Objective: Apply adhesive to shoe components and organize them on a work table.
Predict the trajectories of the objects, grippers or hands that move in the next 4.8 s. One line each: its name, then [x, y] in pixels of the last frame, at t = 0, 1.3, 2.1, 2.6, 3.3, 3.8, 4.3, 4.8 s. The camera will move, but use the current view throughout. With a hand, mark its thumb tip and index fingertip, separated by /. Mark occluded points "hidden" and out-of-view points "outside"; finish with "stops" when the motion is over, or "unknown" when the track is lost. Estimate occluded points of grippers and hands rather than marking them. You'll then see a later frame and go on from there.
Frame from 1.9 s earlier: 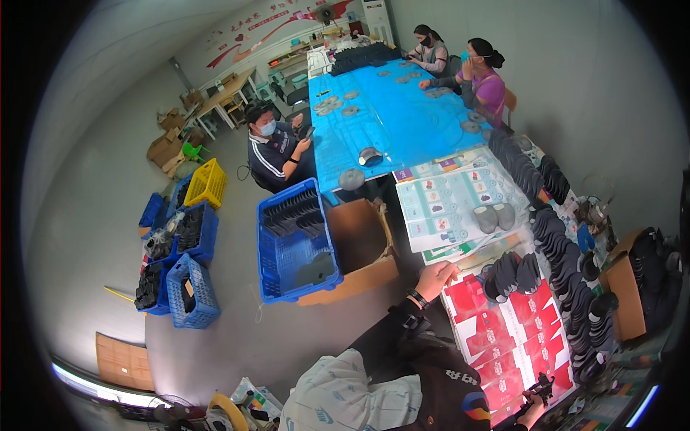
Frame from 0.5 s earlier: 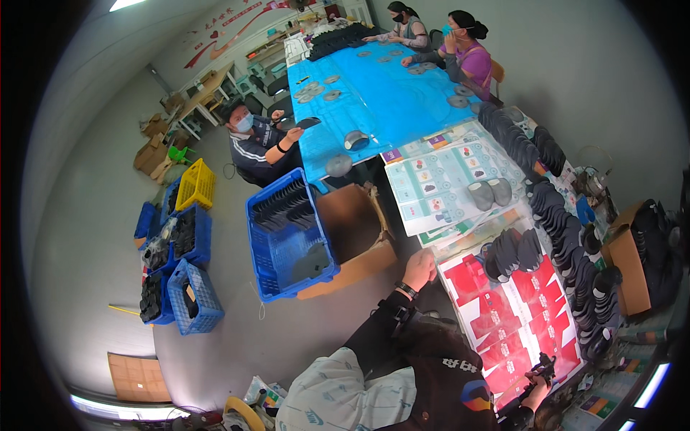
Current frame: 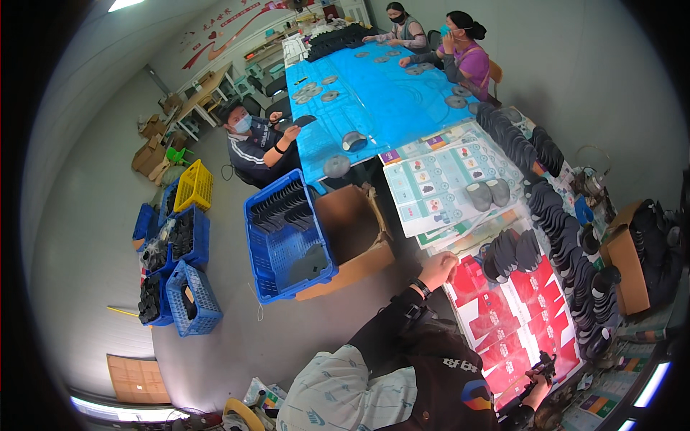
left hand: [456, 258]/[457, 268] [486, 288]/[481, 277] [475, 263]/[465, 239] [423, 239]/[407, 221] [350, 200]/[331, 191] [384, 206]/[369, 193] [444, 250]/[445, 237] [490, 308]/[497, 292]

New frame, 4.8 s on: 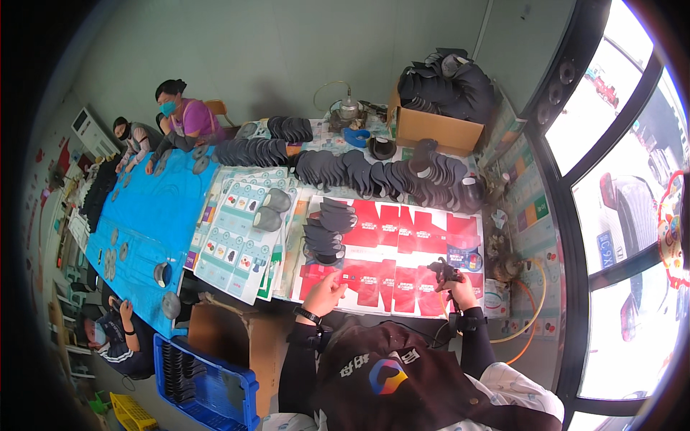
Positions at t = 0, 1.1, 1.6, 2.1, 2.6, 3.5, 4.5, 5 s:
black adhesive spray gun: [444, 273] [444, 267] [444, 258] [439, 254] [438, 254] hidden hidden hidden
left hand: [347, 287]/[339, 271] [307, 259]/[291, 233] [315, 287]/[310, 300] [308, 283]/[315, 287] [310, 296]/[307, 290] [202, 363]/[194, 359] [141, 378]/[137, 382] [122, 374]/[124, 382]
right hand: [442, 286]/[442, 279] [445, 278]/[441, 269] [450, 270]/[446, 267] [446, 264]/[440, 259] [444, 263]/[438, 259] [274, 325]/[277, 321] [156, 368]/[159, 365] [118, 373]/[122, 371]

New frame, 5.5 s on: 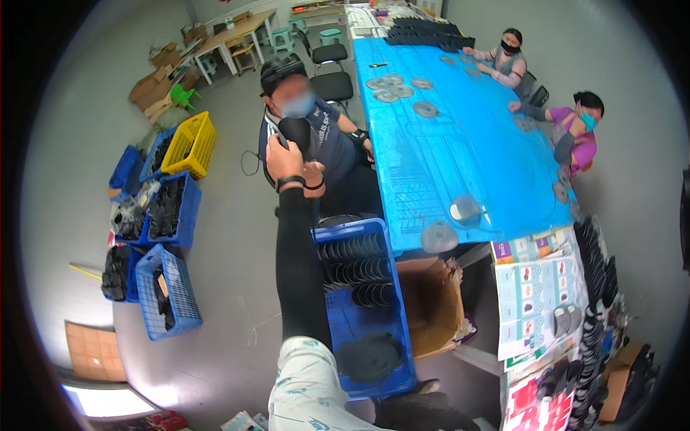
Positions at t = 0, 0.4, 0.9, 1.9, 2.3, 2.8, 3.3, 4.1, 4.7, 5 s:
black and gray shoe piece: [294, 135] [418, 223] [468, 235] [486, 261] [497, 344] [532, 342] [486, 309] [370, 227] [363, 222] [368, 208]
left hand: [288, 140]/[277, 135] [459, 252]/[436, 233] [524, 273]/[502, 258] [543, 309]/[533, 291] [574, 373]/[579, 356] [572, 384]/[575, 380] [521, 357]/[524, 348] [371, 239]/[380, 240] [371, 232]/[376, 229] [374, 211]/[381, 212]
right hand: [313, 201]/[324, 210] [407, 240]/[413, 255] [470, 257]/[473, 266] outside outside outside outside outside outside outside

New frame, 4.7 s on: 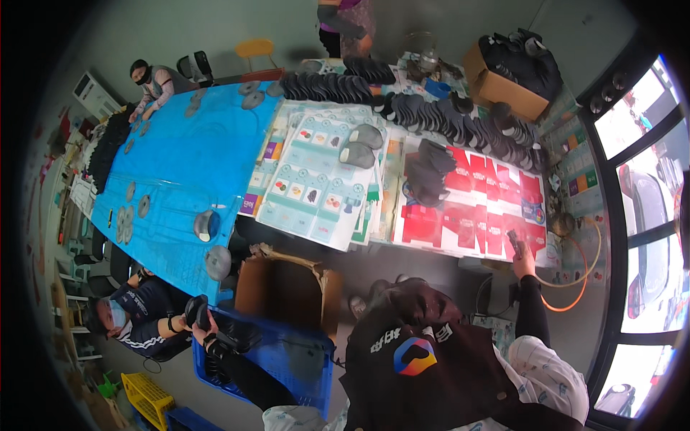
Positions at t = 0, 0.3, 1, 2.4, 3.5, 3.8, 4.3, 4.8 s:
black adhesive spray gun: [514, 241] [514, 245] [514, 253] [536, 243] stops
black shoe piece with white patch: [425, 195] [425, 195] [425, 195] [467, 220] [509, 246] [486, 243] [490, 235] [463, 227]
left hand: [193, 319]/[195, 312] [176, 313]/[183, 304] [417, 225]/[419, 209] [471, 224]/[467, 218] [527, 279]/[519, 255] [501, 266]/[500, 244] [517, 258]/[504, 248] [483, 240]/[467, 238]
right hand: [519, 254]/[519, 241] [519, 259]/[521, 249] [514, 266]/[517, 256] [513, 236]/[503, 216] [544, 264]/[532, 246] [531, 279]/[543, 232] [515, 247]/[509, 234] [496, 238]/[498, 230]

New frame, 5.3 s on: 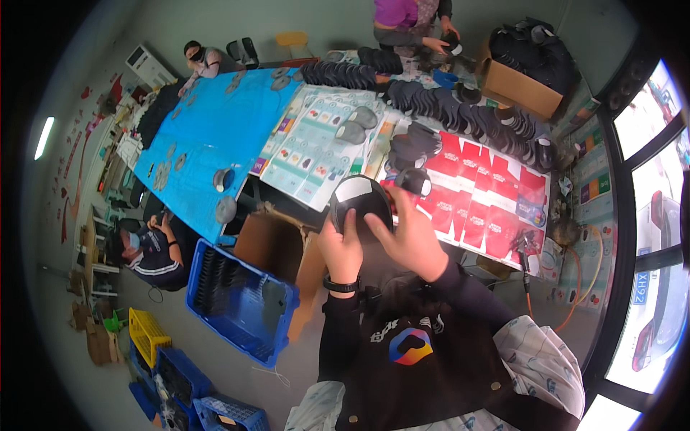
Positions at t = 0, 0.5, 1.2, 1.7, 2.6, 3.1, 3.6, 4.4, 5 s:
black adhesive spray gun: [525, 246] [525, 246] [524, 245] [520, 246] [516, 228] [508, 231] [511, 235] [510, 233] [498, 221]
black shoe piece with white patch: [361, 206] [384, 223] [398, 244] [415, 244] [452, 218] [452, 220] stops
left hand: [351, 210]/[348, 204] [372, 227]/[363, 220] [392, 240]/[389, 246] [409, 242]/[408, 245] [446, 217]/[439, 213] [448, 218]/[441, 215] [451, 219]/[444, 216] [449, 221]/[442, 218] [453, 218]/[446, 211]
right hand: [374, 214]/[389, 205] [395, 251]/[405, 214] [517, 264]/[527, 250] [518, 260]/[528, 246] [519, 241]/[516, 231] [509, 238]/[509, 230] [511, 244]/[513, 234] [512, 241]/[513, 232] [500, 227]/[499, 221]

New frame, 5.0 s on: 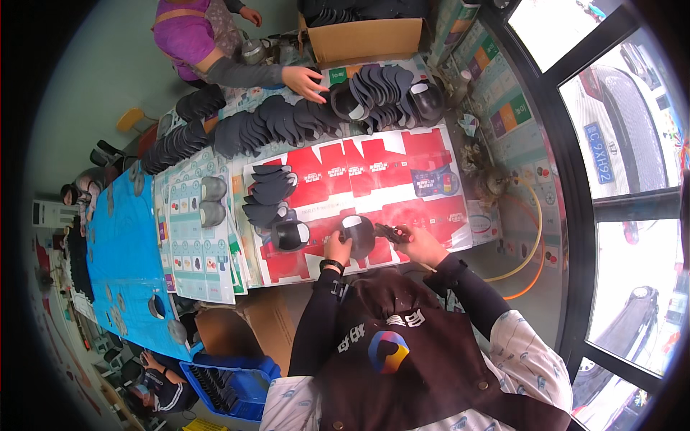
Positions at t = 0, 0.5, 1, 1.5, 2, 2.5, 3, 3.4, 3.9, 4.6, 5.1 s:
black adhesive spray gun: [394, 234] [403, 231] [396, 234] [381, 234] [379, 236] [386, 232] [388, 241] [384, 235] [384, 250] [384, 252] [374, 244]
left hand: [350, 238]/[341, 233] [351, 237]/[342, 233] [351, 239]/[341, 233] [342, 232]/[342, 235] [340, 234]/[343, 234] [346, 233]/[343, 232] [349, 233]/[344, 231] [342, 233]/[341, 233] [345, 234]/[343, 233] [353, 236]/[343, 234] [335, 236]/[331, 236]
right hand: [397, 245]/[395, 233] [408, 245]/[406, 236] [399, 244]/[397, 234] [386, 241]/[384, 233] [383, 240]/[381, 235] [390, 235]/[388, 232] [393, 240]/[392, 240] [384, 238]/[384, 238] [391, 255]/[387, 252] [390, 258]/[388, 251] [370, 246]/[371, 236]

